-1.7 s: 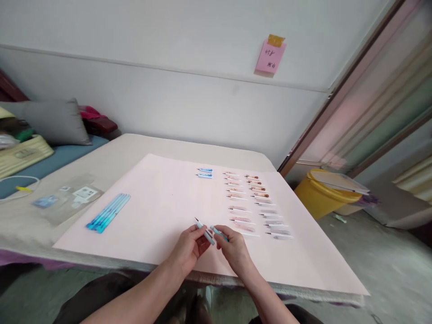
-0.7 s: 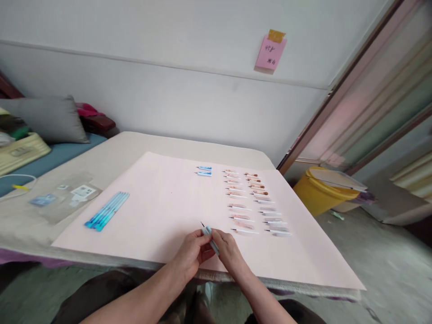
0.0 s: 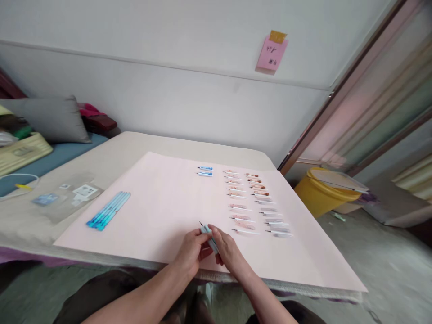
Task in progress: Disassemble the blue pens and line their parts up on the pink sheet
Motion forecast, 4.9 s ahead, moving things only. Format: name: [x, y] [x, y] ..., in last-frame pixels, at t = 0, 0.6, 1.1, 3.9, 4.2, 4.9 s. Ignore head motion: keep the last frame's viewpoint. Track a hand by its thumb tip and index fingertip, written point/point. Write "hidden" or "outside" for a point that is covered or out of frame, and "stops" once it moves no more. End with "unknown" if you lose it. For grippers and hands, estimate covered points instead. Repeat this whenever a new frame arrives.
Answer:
blue pen: [211, 239] [205, 229] [210, 232] [206, 177] stops
left hand: [212, 232]/[212, 233] [207, 226]/[205, 227] [205, 225]/[202, 225] [201, 182]/[203, 178] [181, 194]/[184, 192] [126, 207]/[127, 204]
right hand: [214, 228]/[206, 233] [208, 234]/[204, 229] [214, 238]/[208, 235] unknown

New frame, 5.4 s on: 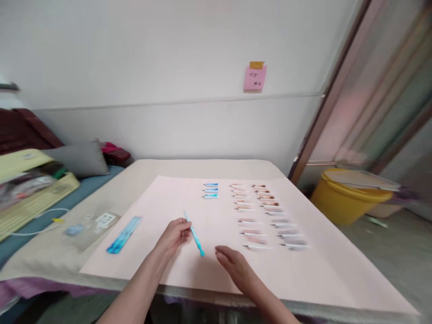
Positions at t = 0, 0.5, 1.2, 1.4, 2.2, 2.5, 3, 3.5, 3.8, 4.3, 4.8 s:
blue pen: [194, 235] [216, 248] [217, 248] [216, 249] [217, 248] [217, 247] [215, 241] [221, 237] [220, 245] [220, 246] [220, 249]
left hand: [190, 223]/[188, 227] [209, 234]/[210, 233] [212, 237]/[211, 238] [211, 235]/[211, 235] [210, 235]/[211, 233] [210, 235]/[211, 233] [203, 231]/[200, 232] [200, 231]/[199, 233] [214, 238]/[213, 238] [216, 242]/[216, 240] [218, 246]/[218, 243]
right hand: [220, 255]/[214, 252] [222, 253]/[220, 261] [219, 254]/[220, 265] [219, 254]/[222, 265] [220, 255]/[223, 266] [221, 254]/[224, 265] [226, 245]/[229, 259] [239, 243]/[237, 244] [230, 247]/[230, 253] [228, 250]/[228, 256] [226, 250]/[228, 257]

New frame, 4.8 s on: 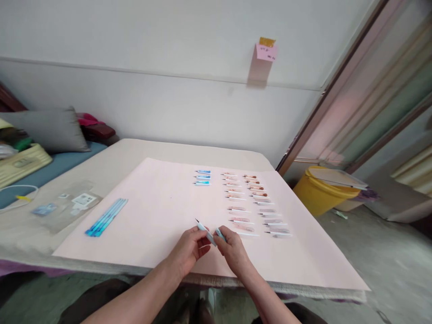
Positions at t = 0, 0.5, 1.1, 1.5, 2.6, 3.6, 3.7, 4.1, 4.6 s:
blue pen: [210, 235] [212, 244] [216, 251] [213, 247] [210, 235] [198, 206] [200, 197] [202, 189] [201, 190]
left hand: [208, 232]/[208, 230] [214, 241]/[215, 237] [218, 250]/[220, 245] [214, 243]/[214, 238] [205, 227]/[204, 227] [195, 204]/[193, 201] [197, 195]/[195, 194] [200, 186]/[199, 186] [197, 188]/[198, 187]
right hand: [216, 237]/[218, 243] [216, 233]/[214, 238] [212, 240]/[213, 247] [215, 233]/[209, 239] [214, 236]/[212, 230] [209, 252]/[209, 237] [208, 253]/[208, 238] [209, 240]/[208, 236] [210, 239]/[209, 237]

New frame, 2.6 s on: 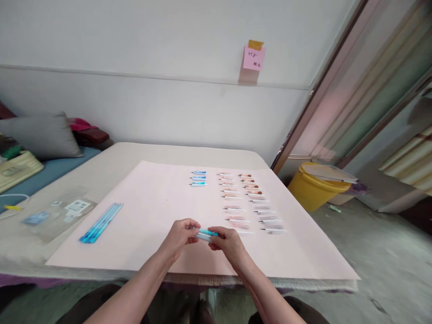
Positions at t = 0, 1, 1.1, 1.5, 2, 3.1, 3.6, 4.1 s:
blue pen: [206, 235] [194, 207] [196, 198] [198, 190] stops
left hand: [201, 228]/[200, 227] [191, 205]/[188, 203] [193, 196]/[191, 195] [196, 187]/[195, 187] [193, 190]/[195, 188] [198, 198]/[200, 198] [188, 214]/[191, 212] [169, 233]/[171, 230]
right hand: [210, 236]/[208, 230] [206, 253]/[206, 238] [205, 253]/[205, 238] [207, 241]/[205, 236] [207, 239]/[206, 237] [205, 244]/[206, 238] [205, 250]/[205, 235] [211, 249]/[207, 237]

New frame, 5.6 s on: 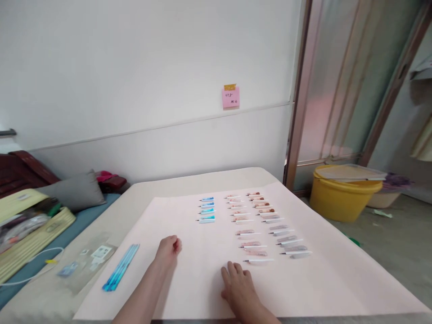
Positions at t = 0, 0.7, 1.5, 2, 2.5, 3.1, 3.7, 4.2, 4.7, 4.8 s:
blue pen: hidden hidden hidden hidden hidden hidden [122, 269] [206, 259] [214, 269] [214, 268]
right hand: [227, 290]/[223, 273] [232, 289]/[224, 272] [232, 289]/[224, 272] [232, 288]/[224, 272] [232, 289]/[224, 273] [235, 287]/[224, 272] [234, 287]/[224, 272] [218, 262]/[211, 272] [218, 269]/[215, 280] [217, 271]/[218, 284]

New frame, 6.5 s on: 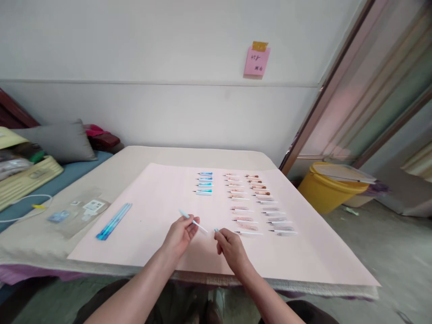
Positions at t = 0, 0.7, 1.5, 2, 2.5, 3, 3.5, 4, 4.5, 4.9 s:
blue pen: [202, 228] [210, 227] [211, 238] [216, 246] [214, 240] [206, 230] [207, 230] [209, 230] [211, 232] [203, 207]
left hand: [194, 217]/[191, 217] [203, 224]/[202, 223] [210, 234]/[210, 233] [221, 243]/[221, 243] [218, 238]/[217, 239] [209, 228]/[207, 228] [212, 230]/[211, 229] [209, 227]/[209, 226] [205, 226]/[204, 226] [199, 203]/[196, 205]
right hand: [215, 232]/[216, 245] [222, 230]/[224, 240] [216, 235]/[217, 244] [216, 235]/[215, 249] [219, 228]/[211, 243] [214, 234]/[210, 232] [213, 236]/[210, 229] [215, 235]/[212, 230] [218, 236]/[215, 226] [217, 247]/[214, 240]

